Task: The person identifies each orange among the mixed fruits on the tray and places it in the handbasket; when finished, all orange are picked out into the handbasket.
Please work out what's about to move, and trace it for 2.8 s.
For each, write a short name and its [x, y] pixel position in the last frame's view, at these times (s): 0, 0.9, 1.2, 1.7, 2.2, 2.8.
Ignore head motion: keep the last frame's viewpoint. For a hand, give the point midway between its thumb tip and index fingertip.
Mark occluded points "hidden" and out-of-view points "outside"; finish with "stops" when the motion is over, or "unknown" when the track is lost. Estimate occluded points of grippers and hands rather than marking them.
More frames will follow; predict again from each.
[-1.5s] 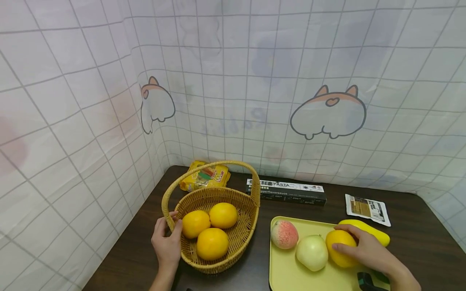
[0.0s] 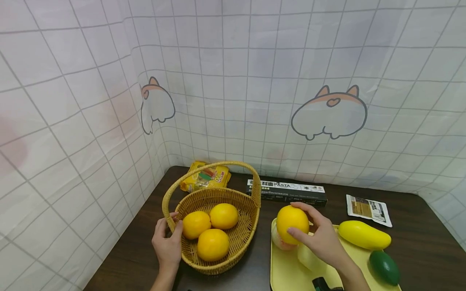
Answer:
orange: [293, 224] [245, 230] [239, 229] [235, 233] stops
right hand: [287, 213] [239, 219] [233, 219] [233, 217] [233, 220] [226, 229]

